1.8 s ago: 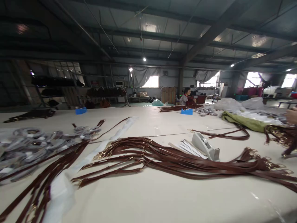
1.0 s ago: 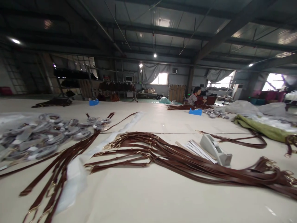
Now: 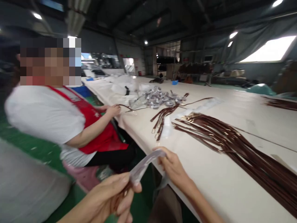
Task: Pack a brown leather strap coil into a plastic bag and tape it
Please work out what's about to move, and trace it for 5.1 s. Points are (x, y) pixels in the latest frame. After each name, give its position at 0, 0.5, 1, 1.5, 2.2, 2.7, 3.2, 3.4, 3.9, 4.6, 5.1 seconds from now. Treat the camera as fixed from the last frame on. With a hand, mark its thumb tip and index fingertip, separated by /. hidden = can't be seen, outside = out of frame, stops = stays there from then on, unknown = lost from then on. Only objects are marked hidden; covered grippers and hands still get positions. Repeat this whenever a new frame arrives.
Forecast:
brown leather strap in clear plastic sleeve: (142, 167) (128, 158) (128, 168) (126, 198) (114, 159) (136, 211) outside (214, 197) (209, 144) (203, 215) (198, 202)
right hand: (157, 153)/(150, 156) (145, 174)/(146, 183) (137, 190)/(137, 209) (146, 191)/(150, 183) (131, 195)/(131, 211) unknown

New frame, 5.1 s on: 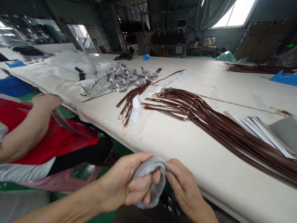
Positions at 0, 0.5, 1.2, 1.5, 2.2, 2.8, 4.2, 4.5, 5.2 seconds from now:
brown leather strap in clear plastic sleeve: (152, 177) (158, 141) (166, 160) (169, 176) (158, 149) (168, 142) (175, 142) (174, 140) (172, 137)
left hand: (151, 154)/(161, 181) (155, 136)/(164, 136) (175, 182)/(165, 170) (171, 184)/(165, 192) (151, 135)/(159, 145) (157, 132)/(165, 137) (166, 144)/(173, 150) (166, 142)/(172, 147) (174, 151)/(177, 141)
right hand: (167, 173)/(162, 179) (168, 167)/(165, 173) (180, 179)/(180, 182) (189, 178)/(189, 186) (175, 145)/(167, 155) (176, 140)/(175, 144) (191, 148)/(180, 144) (186, 141)/(177, 142) (184, 144)/(176, 142)

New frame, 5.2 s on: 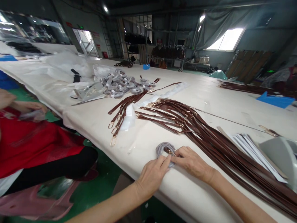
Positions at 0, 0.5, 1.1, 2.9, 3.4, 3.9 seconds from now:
brown leather strap in clear plastic sleeve: (166, 153) (170, 153) (170, 155) hidden hidden (167, 147)
left hand: (167, 170)/(170, 158) (165, 164)/(169, 164) (170, 170)/(169, 166) unknown
right hand: (178, 162)/(169, 160) (197, 174)/(193, 163) (183, 167)/(177, 165) (257, 156)/(260, 157) (283, 154)/(285, 157) (239, 175)/(238, 173)

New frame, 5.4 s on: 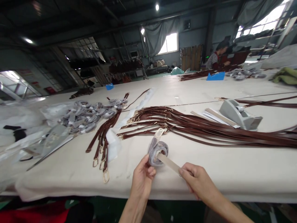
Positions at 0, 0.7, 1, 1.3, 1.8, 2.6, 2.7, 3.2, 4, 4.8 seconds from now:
brown leather strap in clear plastic sleeve: (158, 152) (173, 160) (174, 165) (173, 162) (172, 166) (177, 167) (179, 168) (178, 170) (169, 173) (168, 159)
white and brown paper strip: (170, 164) (163, 153) (165, 157) (164, 156) (167, 155) (171, 162) (171, 163) (171, 164) (175, 176) (169, 169)
left hand: (150, 155)/(148, 159) (167, 164)/(168, 168) (169, 168)/(169, 175) (168, 166)/(166, 175) (173, 169)/(171, 175) (175, 170)/(175, 171) (175, 170)/(174, 173) (175, 172)/(175, 177) (173, 173)/(176, 173) (167, 166)/(167, 167)
right hand: (179, 169)/(183, 179) (173, 163)/(174, 176) (173, 170)/(178, 182) (177, 177)/(177, 172) (181, 166)/(177, 169) (175, 161)/(174, 159) (174, 158)/(173, 153) (168, 158)/(175, 164) (178, 171)/(170, 177) (177, 174)/(177, 175)

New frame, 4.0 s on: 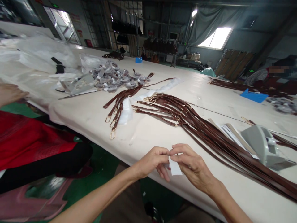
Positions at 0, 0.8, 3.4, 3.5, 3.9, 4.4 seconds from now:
brown leather strap in clear plastic sleeve: (170, 160) (172, 148) hidden hidden (190, 153) (184, 154)
white and brown paper strip: (174, 165) (170, 157) hidden hidden (185, 160) (180, 163)
piece of clear tape: hidden hidden (278, 168) (282, 169) (199, 168) (183, 164)
left hand: (173, 162)/(175, 164) (171, 153)/(168, 154) unknown
right hand: (179, 163)/(171, 163) (177, 165)/(175, 166) (284, 161)/(282, 169) (279, 165)/(280, 174) (200, 169)/(201, 177) (183, 163)/(190, 174)

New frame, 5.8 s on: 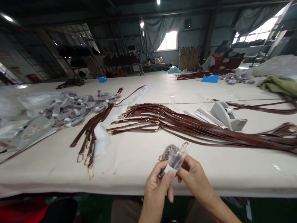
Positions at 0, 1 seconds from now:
brown leather strap in clear plastic sleeve: (173, 158) (165, 135)
white and brown paper strip: (170, 171) (164, 141)
left hand: (171, 169)/(171, 165) (130, 157)/(132, 157)
right hand: (172, 167)/(173, 166) (184, 150)/(183, 144)

